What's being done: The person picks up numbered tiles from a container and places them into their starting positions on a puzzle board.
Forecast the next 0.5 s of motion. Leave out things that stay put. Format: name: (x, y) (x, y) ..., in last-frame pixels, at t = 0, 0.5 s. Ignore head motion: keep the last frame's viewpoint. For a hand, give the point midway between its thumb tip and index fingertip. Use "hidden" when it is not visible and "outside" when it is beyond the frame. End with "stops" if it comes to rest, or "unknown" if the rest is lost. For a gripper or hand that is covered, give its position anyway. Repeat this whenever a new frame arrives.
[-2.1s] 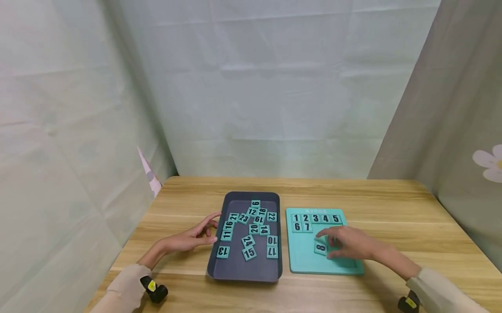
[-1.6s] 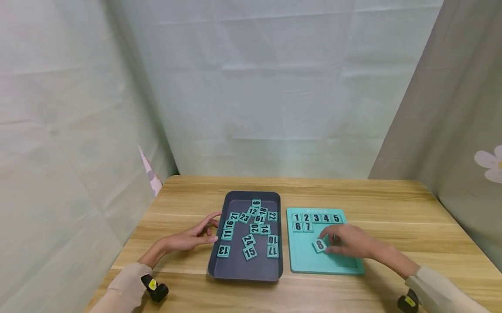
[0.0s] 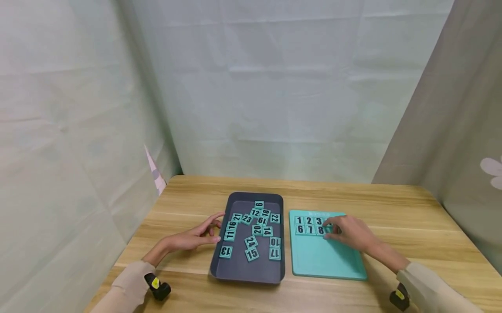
right hand: (316, 233) (294, 215)

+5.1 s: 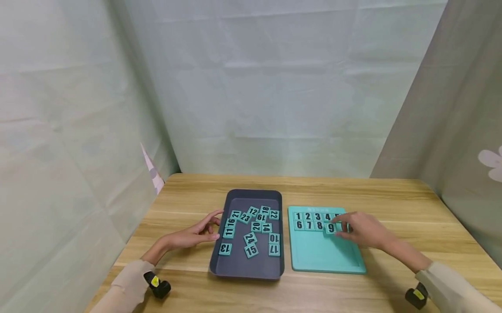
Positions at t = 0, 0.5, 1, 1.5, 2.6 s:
right hand: (326, 231) (326, 230) (325, 230) (326, 230) (266, 235)

